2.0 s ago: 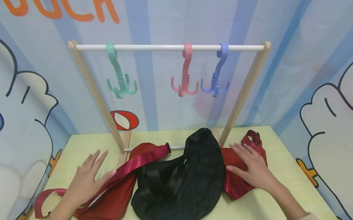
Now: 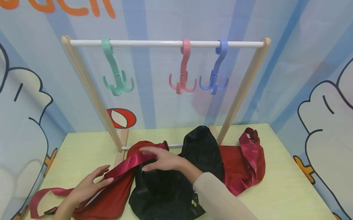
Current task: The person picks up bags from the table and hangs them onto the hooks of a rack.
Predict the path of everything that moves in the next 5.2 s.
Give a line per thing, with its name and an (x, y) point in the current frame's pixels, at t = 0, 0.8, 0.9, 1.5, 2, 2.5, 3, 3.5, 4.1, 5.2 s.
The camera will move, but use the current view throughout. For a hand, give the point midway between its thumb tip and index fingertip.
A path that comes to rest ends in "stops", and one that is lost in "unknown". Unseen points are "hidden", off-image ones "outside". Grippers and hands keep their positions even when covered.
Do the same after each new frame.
red waist bag with white zipper: (114, 193) (114, 193) (114, 193) (114, 195) (114, 195) (114, 194) (114, 194) (114, 193) (115, 190) (115, 181)
left hand: (117, 167) (118, 170) (117, 170) (117, 176) (117, 173) (117, 170) (117, 166) (114, 164) (111, 158) (103, 136)
right hand: (144, 155) (140, 154) (140, 155) (141, 158) (142, 161) (143, 160) (147, 158) (149, 151) (147, 142) (150, 123)

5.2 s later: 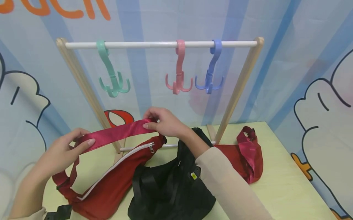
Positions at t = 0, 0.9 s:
red waist bag with white zipper: (113, 182) (113, 171)
left hand: (101, 138) (97, 120)
right hand: (147, 124) (148, 106)

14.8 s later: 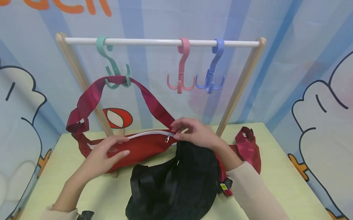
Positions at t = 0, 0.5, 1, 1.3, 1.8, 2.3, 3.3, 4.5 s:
left hand: (132, 144) (141, 166) (147, 176) (148, 179) (148, 180) (143, 182) (138, 181) (138, 169)
right hand: (173, 131) (174, 155) (173, 180) (173, 182) (175, 181) (175, 178) (180, 170) (183, 167)

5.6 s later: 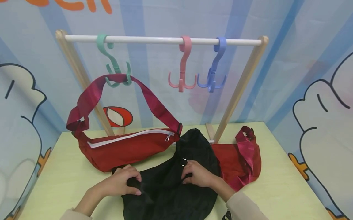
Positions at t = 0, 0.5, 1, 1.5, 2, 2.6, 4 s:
left hand: (143, 182) (148, 183) (146, 173) (144, 163) (151, 165) (147, 159) (141, 142)
right hand: (182, 176) (182, 170) (183, 163) (185, 154) (182, 151) (183, 149) (182, 137)

